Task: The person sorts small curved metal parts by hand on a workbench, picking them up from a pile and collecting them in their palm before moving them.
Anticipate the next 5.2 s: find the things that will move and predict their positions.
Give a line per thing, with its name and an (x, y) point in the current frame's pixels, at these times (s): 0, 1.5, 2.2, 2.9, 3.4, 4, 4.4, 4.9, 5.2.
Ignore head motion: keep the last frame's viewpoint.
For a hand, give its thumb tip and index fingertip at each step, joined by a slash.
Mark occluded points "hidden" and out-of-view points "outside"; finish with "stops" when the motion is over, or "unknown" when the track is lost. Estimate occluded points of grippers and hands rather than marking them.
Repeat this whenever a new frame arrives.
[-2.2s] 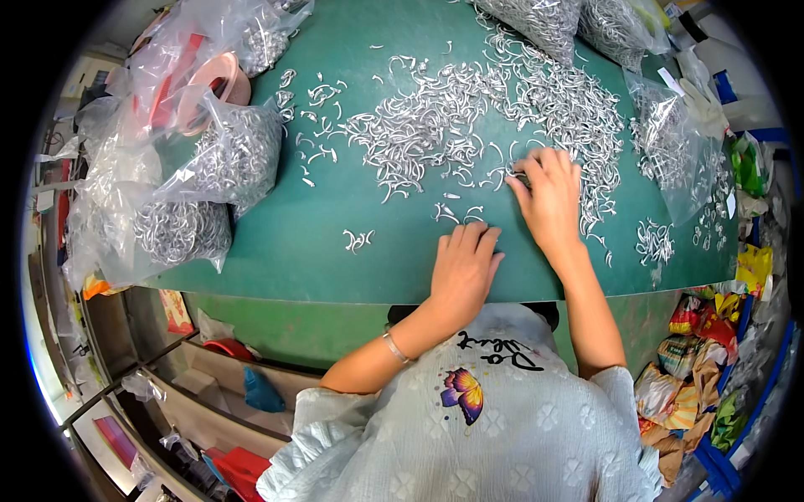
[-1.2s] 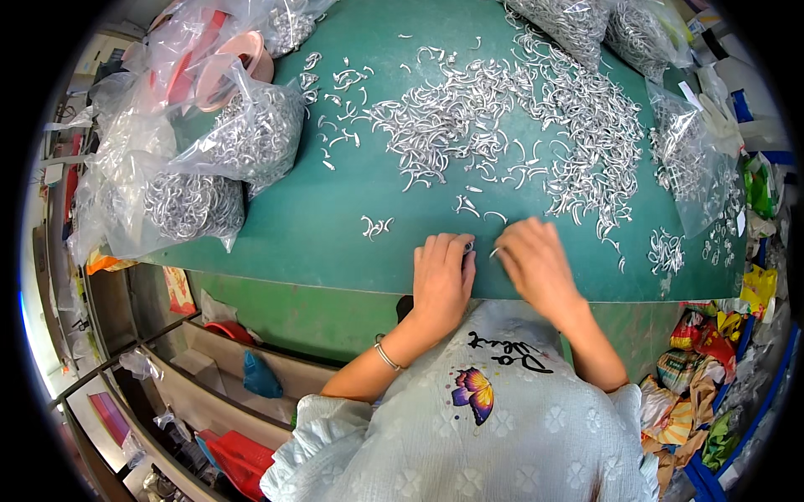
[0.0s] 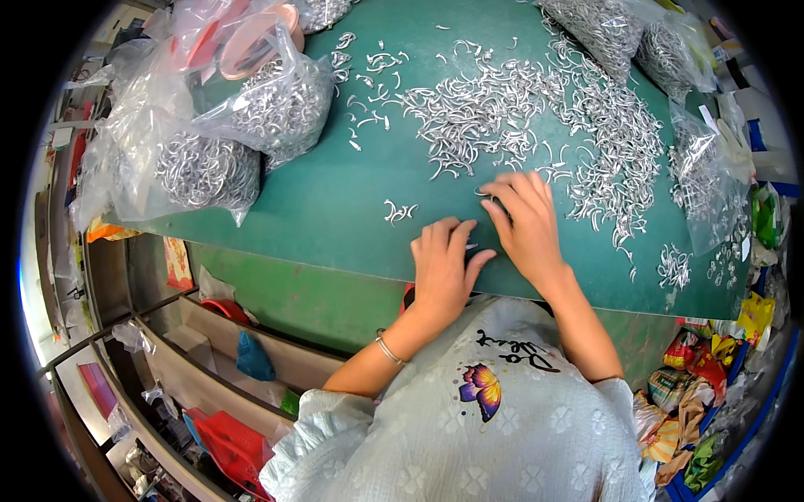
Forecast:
left hand: (479, 245)/(474, 226) (427, 237)/(427, 219) (407, 226)/(408, 211) (451, 238)/(454, 227) (504, 240)/(519, 208) (585, 240)/(607, 209) (587, 234)/(606, 212) (591, 240)/(606, 229) (584, 218)/(593, 213)
right hand: (486, 206)/(489, 194) (609, 272)/(617, 273) (599, 275)/(605, 272) (625, 267)/(631, 264) (587, 230)/(622, 206) (628, 277)/(637, 270) (612, 264)/(628, 258) (646, 283)/(654, 284) (625, 286)/(632, 283)

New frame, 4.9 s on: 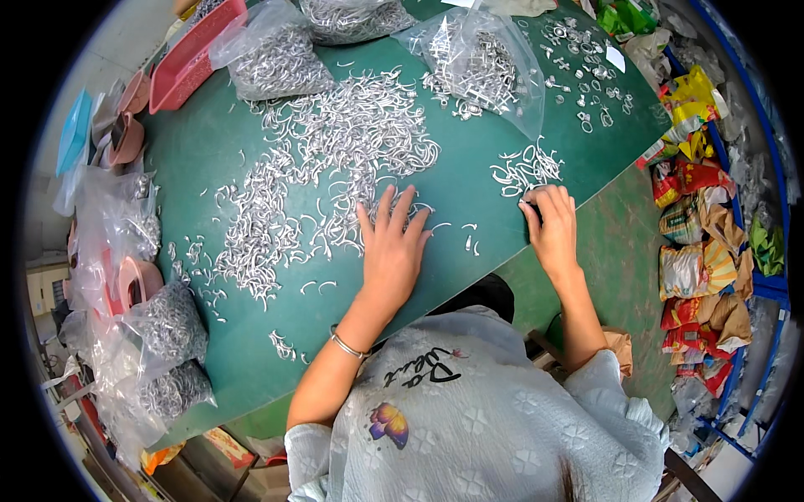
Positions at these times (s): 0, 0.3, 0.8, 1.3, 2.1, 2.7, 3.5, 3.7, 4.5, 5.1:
small heap of short metal parts: (526, 169) (526, 169) (529, 172) (554, 149) (550, 159) stops
large pile of curved metal parts: (324, 163) (324, 163) (324, 163) (324, 163) (324, 163) (324, 163) (319, 171) (319, 175) (314, 176) (311, 179)
left hand: (423, 231)/(425, 211) (398, 222)/(402, 210) (417, 228)/(412, 190) (363, 223)/(358, 206) (411, 274)/(407, 256) (376, 282)/(373, 262) (364, 232)/(356, 203) (333, 218)/(334, 191) (315, 221)/(306, 206) (373, 257)/(363, 235)
right hand: (521, 206)/(527, 200) (490, 236)/(493, 228) (497, 192)/(506, 171) (535, 147)/(542, 142) (402, 190)/(401, 181) (422, 258)/(419, 251) (410, 195)/(398, 171) (402, 238)/(382, 232) (415, 229)/(410, 213) (439, 205)/(442, 203)

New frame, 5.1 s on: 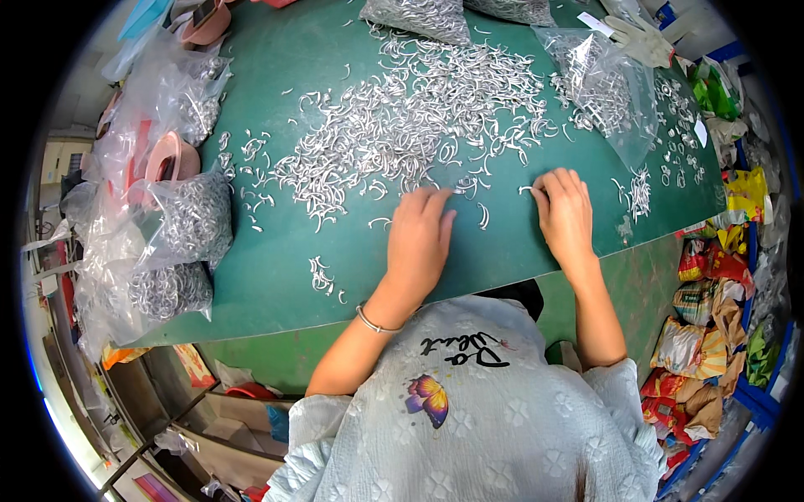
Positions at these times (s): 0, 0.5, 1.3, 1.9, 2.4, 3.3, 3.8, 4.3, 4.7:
small metal ring: hidden hidden (467, 184) (467, 184) (472, 187) (686, 150) hidden hidden hidden
left hand: (455, 217)/(456, 192) (462, 231)/(476, 216) (439, 235)/(450, 213) (463, 249)/(473, 233) (469, 249)/(478, 229) (462, 248)/(469, 231) (454, 255)/(456, 236) (448, 243)/(449, 222) (481, 256)/(487, 226)
right hand: (529, 194)/(532, 192) (614, 206)/(619, 207) (519, 195)/(521, 190) (505, 189)/(507, 186) (473, 185)/(472, 174) (681, 155)/(685, 149) (485, 222)/(489, 206) (508, 199)/(507, 186) (512, 208)/(509, 199)

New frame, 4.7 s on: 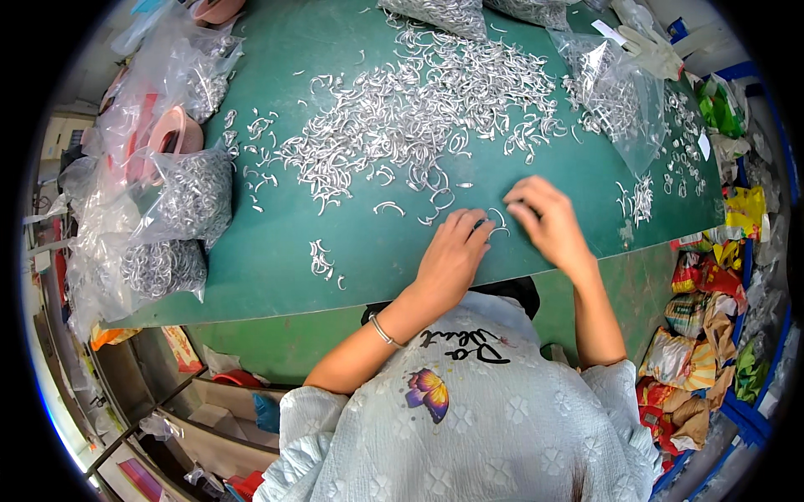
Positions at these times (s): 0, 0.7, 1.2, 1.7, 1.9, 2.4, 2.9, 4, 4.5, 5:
bunch of long curved metal parts: (492, 222) (483, 237) (477, 230) (472, 232) (470, 231) hidden hidden hidden hidden hidden
left hand: (483, 250)/(491, 220) (485, 250)/(493, 234) (488, 252)/(490, 235) (478, 252)/(486, 236) (478, 251)/(487, 235) (486, 229)/(497, 205) (504, 201)/(507, 191) (512, 232)/(520, 221) (514, 222)/(515, 203) (509, 231)/(517, 212)
right hand: (517, 204)/(515, 195) (523, 166)/(523, 151) (516, 163)/(523, 157) (524, 173)/(532, 161) (527, 172)/(536, 161) (534, 183)/(539, 178) (538, 152)/(541, 140) (564, 151)/(569, 150) (542, 191)/(546, 185) (529, 173)/(533, 159)

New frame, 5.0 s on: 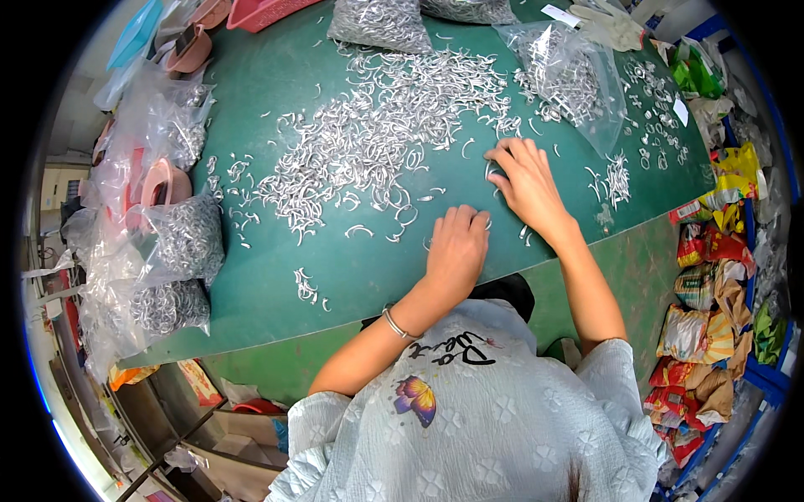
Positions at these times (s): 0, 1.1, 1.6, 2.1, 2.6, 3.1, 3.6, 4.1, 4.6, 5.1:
left hand: (481, 236)/(486, 215) (449, 206)/(447, 195) (432, 202)/(432, 185) (404, 200)/(407, 187) (389, 232)/(388, 218) (382, 237)/(376, 217) (401, 227)/(388, 211) (382, 223)/(370, 201) (410, 226)/(404, 213) (420, 241)/(426, 224)
right hand: (492, 174)/(494, 161) (482, 223)/(489, 218) (473, 225)/(472, 212) (475, 158)/(480, 144) (463, 224)/(464, 216) (426, 212)/(419, 199) (404, 197)/(400, 184) (405, 195)/(397, 175) (452, 200)/(445, 191) (453, 209)/(451, 201)

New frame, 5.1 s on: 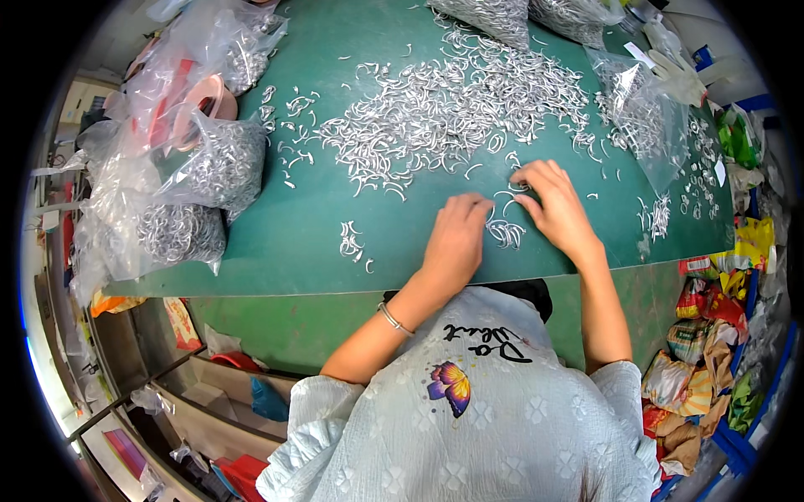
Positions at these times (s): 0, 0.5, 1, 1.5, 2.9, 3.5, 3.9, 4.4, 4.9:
handful of short metal parts: hidden hidden (531, 181) (531, 181) (469, 211) (478, 206) (530, 196) (653, 208) hidden
left hand: (479, 224)/(491, 208) (492, 228)/(509, 207) (467, 179)/(466, 158) (461, 177)/(459, 172) (464, 193)/(488, 187) (463, 176)/(498, 183) (544, 201)/(545, 157) (454, 191)/(456, 161) (442, 152)/(446, 132)
right hand: (517, 202)/(518, 193) (534, 189)/(535, 178) (553, 196)/(551, 185) (554, 178)/(555, 176) (542, 187)/(547, 174) (514, 185)/(513, 175) (544, 168)/(518, 156) (644, 207)/(645, 203) (477, 163)/(471, 132)

